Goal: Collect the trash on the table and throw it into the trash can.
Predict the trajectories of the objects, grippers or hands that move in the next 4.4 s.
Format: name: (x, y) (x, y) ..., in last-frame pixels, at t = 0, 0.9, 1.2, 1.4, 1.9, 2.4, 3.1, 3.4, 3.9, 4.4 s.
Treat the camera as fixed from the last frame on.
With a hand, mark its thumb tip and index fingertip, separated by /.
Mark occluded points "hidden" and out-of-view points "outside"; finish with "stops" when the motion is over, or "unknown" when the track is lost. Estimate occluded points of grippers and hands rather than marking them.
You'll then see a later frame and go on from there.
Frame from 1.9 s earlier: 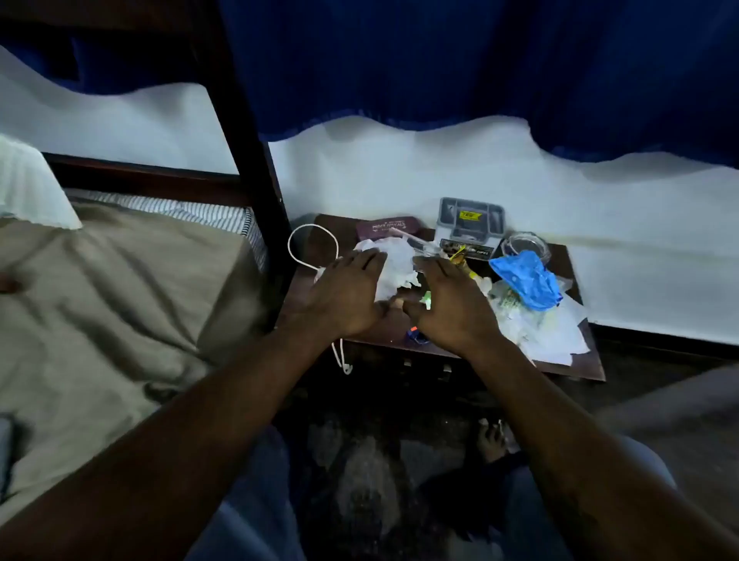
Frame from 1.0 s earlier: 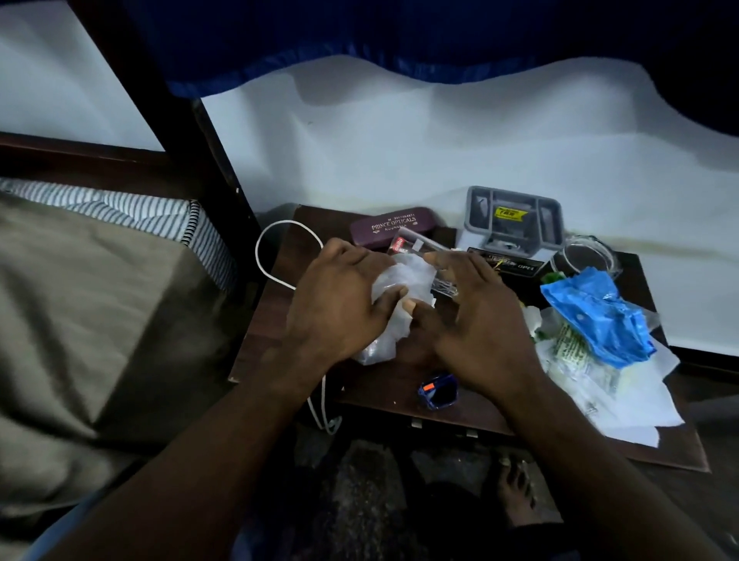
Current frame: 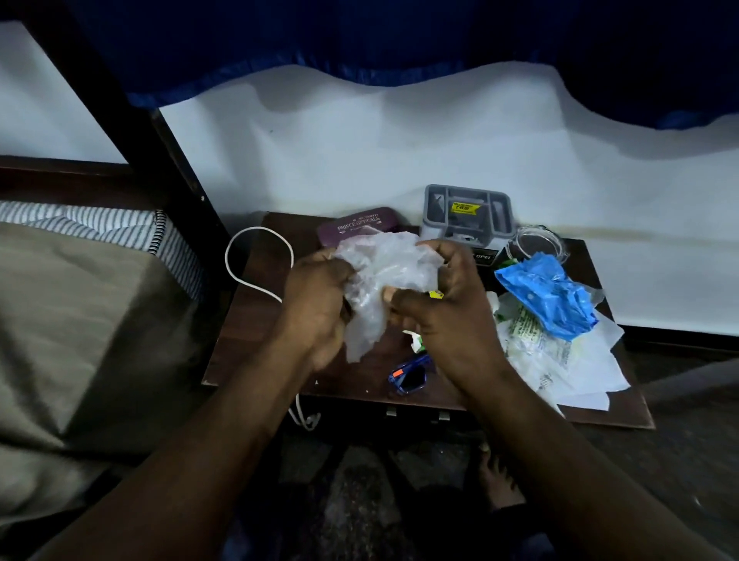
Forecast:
translucent crumpled plastic bag: (381, 275) (408, 285) (416, 280) (421, 285) (425, 283) (415, 274) (411, 287) (424, 293) (456, 308) (474, 296)
blue plastic wrapper: (547, 295) (547, 295) (547, 295) (531, 278) (519, 272) (472, 230) (455, 293) (466, 300) (545, 289) (594, 301)
left hand: (356, 274)/(374, 257) (395, 293)/(411, 250) (428, 277)/(427, 278) (458, 264)/(433, 291) (455, 268)/(433, 300) (459, 262)/(450, 279) (451, 288)/(432, 296) (460, 293)/(427, 306) (473, 332)/(473, 308) (536, 357)/(554, 319)
right hand: (387, 296)/(414, 254) (444, 328)/(417, 296) (468, 307)/(460, 286) (502, 300)/(514, 299) (513, 302)/(547, 300) (474, 276)/(506, 295) (442, 270)/(432, 257) (472, 235)/(448, 277) (533, 264)/(550, 260) (593, 273)/(595, 266)

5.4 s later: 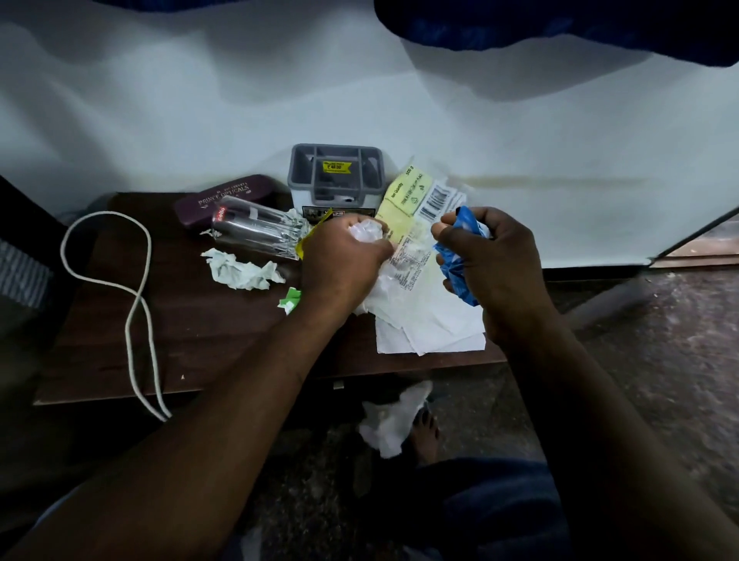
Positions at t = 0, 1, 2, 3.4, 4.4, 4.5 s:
translucent crumpled plastic bag: (366, 231) (310, 240) (366, 334) outside outside outside
blue plastic wrapper: (458, 254) (385, 254) (457, 301) outside outside outside
clear packet with yellow barcode label: (410, 226) (337, 263) (407, 373) outside outside outside
left hand: (393, 242)/(376, 227) (350, 266)/(351, 230) (408, 332)/(398, 333) outside outside/(646, 544) outside/(644, 544)
right hand: (437, 218)/(446, 218) (339, 210)/(345, 224) (429, 312)/(414, 319) outside outside outside

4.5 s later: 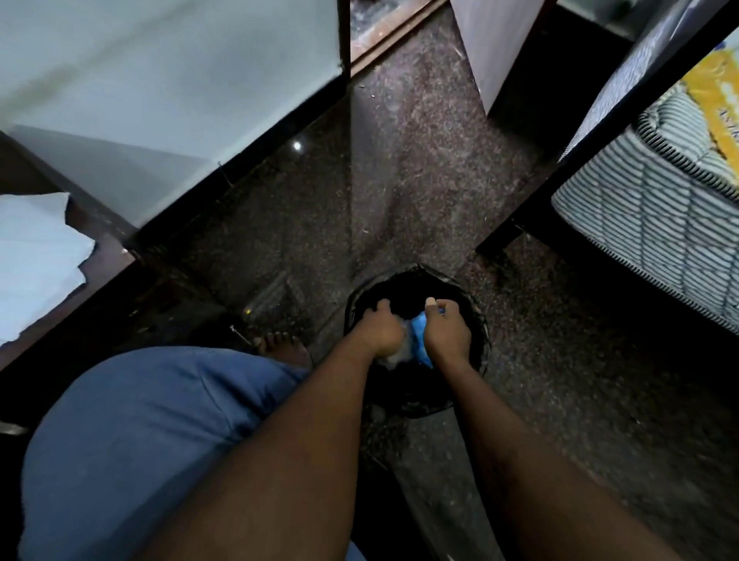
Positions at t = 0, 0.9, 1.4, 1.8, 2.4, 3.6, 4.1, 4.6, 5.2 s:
translucent crumpled plastic bag: (396, 350) (296, 290) (296, 290) (296, 290) (296, 290) (296, 290) (296, 290) (296, 290) hidden
blue plastic wrapper: (420, 338) (306, 254) stops
clear packet with yellow barcode label: (403, 350) (319, 270) (319, 270) (319, 270) (319, 270) (319, 270) (319, 270) (319, 270) hidden
white plastic bag: (209, 416) (209, 416) (209, 416) (209, 416) (209, 416) (206, 419) (191, 417) (175, 416) outside
black trash can: (417, 341) (318, 253) (312, 252) (308, 239) stops
left hand: (402, 330)/(384, 304) (303, 293)/(277, 283) (262, 284)/(258, 274) (133, 257)/(150, 244) outside (154, 450)/(162, 436) unknown
right hand: (432, 298)/(436, 305) (332, 280)/(334, 273) (297, 277)/(288, 265) (169, 270)/(139, 255) outside (160, 441)/(176, 420) unknown

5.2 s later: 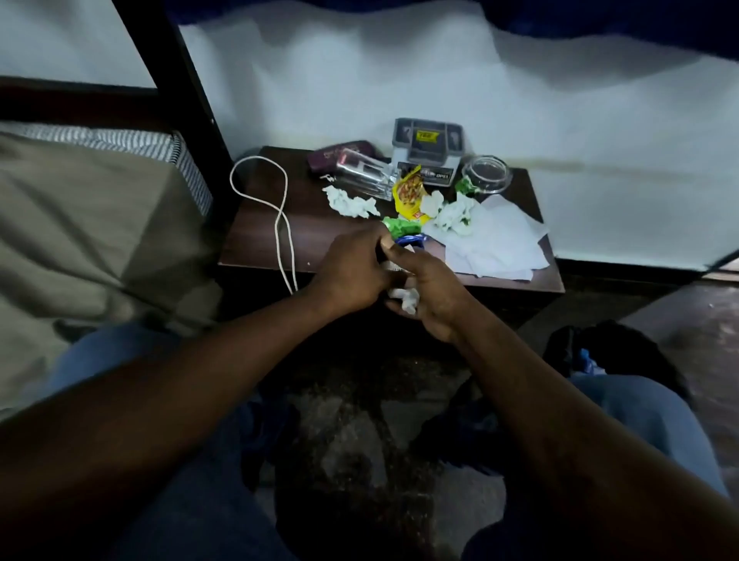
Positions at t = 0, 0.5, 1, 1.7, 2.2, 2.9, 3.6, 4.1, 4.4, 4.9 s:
white plastic bag: (403, 289) (416, 174) (439, 183) (434, 165) (392, 156) (344, 203) (381, 150) (443, 162) (471, 176) (498, 185)
yellow snack wrapper: (410, 194) (410, 194) (418, 182) (394, 140) (338, 149) (316, 147) (343, 157) (382, 218) (391, 202) (408, 174)
left hand: (405, 273)/(386, 254) (383, 217)/(416, 191) (414, 205)/(414, 191) (408, 142)/(393, 124) (323, 139)/(340, 132) (311, 158)/(321, 128) (359, 153)/(352, 169) (401, 220)/(378, 212) (404, 224)/(392, 219) (414, 181)/(417, 173)
right hand: (383, 239)/(376, 258) (406, 195)/(425, 188) (429, 203)/(436, 188) (426, 186)/(419, 170) (377, 175)/(385, 179) (343, 219)/(338, 212) (374, 170)/(382, 165) (442, 185)/(432, 171) (447, 195)/(458, 190) (486, 210)/(481, 191)

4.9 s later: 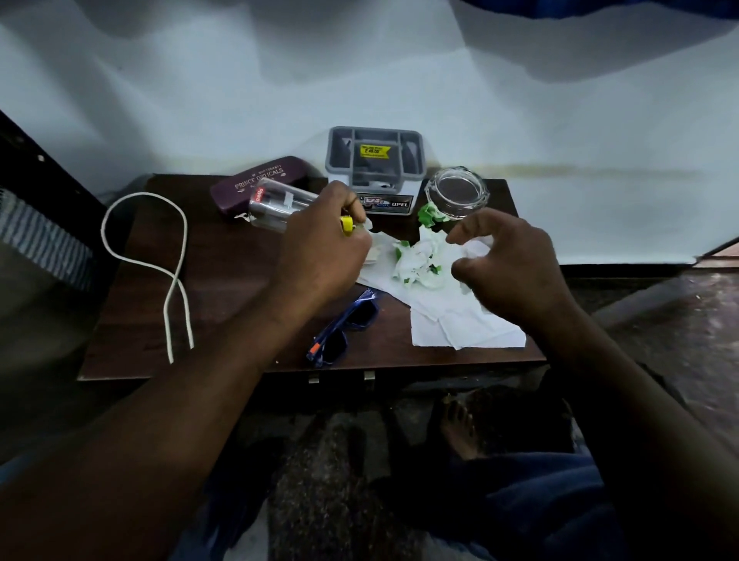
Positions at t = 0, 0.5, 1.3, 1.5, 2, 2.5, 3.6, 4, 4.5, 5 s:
white plastic bag: (476, 246) (462, 253) (436, 264) (428, 269) (421, 275) (400, 277) (381, 233) (409, 246) (444, 262) (480, 277)
yellow snack wrapper: (346, 223) (346, 228) (363, 251) (363, 248) (348, 242) (271, 211) (328, 242) (338, 231) (353, 216) (354, 208)
crumpled white and green paper: (421, 259) (416, 254) (412, 245) (402, 244) (393, 240) (381, 251) (368, 256) (382, 257) (415, 262) (452, 254)
small white paper wad: (375, 250) (375, 250) (375, 250) (375, 250) (375, 250) (375, 250) (375, 250) (359, 264) (370, 215) hidden
left hand: (356, 234)/(358, 224) (364, 228)/(362, 233) (398, 250)/(385, 260) (392, 250)/(393, 238) (377, 244)/(372, 247) (295, 214)/(270, 189) (345, 244)/(340, 199) (357, 268)/(369, 233) (370, 208)/(368, 210) (370, 206)/(365, 210)
right hand: (460, 268)/(452, 241) (431, 305)/(405, 270) (401, 229)/(409, 230) (383, 220)/(399, 230) (391, 219)/(383, 204) (354, 197)/(373, 230) (363, 235)/(361, 230) (386, 236)/(373, 224) (419, 237)/(404, 234) (436, 226)/(439, 233)

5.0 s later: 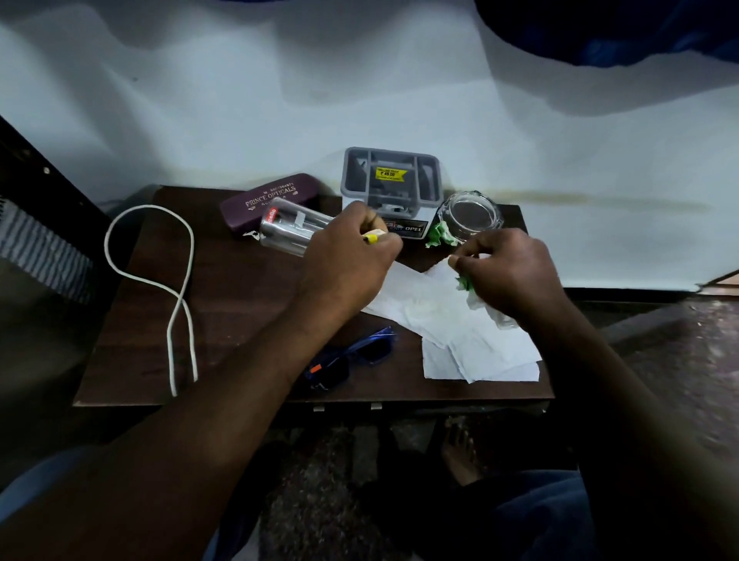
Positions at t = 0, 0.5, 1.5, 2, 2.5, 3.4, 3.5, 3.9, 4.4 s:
white plastic bag: (497, 312) (481, 307) (447, 296) (417, 305) (431, 272) hidden hidden hidden hidden
yellow snack wrapper: (372, 237) (347, 234) (397, 289) (347, 263) (302, 240) (283, 250) (285, 250) (296, 255) (300, 255)
crumpled white and green paper: (469, 287) (461, 282) (444, 272) (414, 293) (411, 261) (344, 301) (339, 310) (365, 302) (370, 307)
small green paper scrap: (440, 234) (434, 232) (442, 244) (410, 275) (438, 222) (353, 254) (345, 265) (368, 258) (371, 262)
small white paper scrap: (368, 248) (368, 248) (368, 248) (368, 248) (368, 248) (335, 229) stops
clear plastic case: (298, 228) (298, 228) (298, 228) (298, 228) (298, 228) (291, 235) (283, 231) (272, 237) (272, 233)
left hand: (389, 237)/(383, 240) (382, 224)/(357, 249) (445, 292)/(432, 264) (386, 293)/(391, 278) (329, 238)/(321, 241) (299, 256)/(259, 219) (302, 256)/(260, 216) (311, 261)/(275, 212) (319, 259)/(289, 206)
right hand: (453, 257)/(455, 264) (441, 277)/(431, 265) (435, 206)/(414, 222) (392, 262)/(381, 262) (392, 215)/(413, 226) (329, 282)/(345, 228) (322, 294)/(332, 244) (367, 277)/(351, 249) (377, 281)/(353, 243)

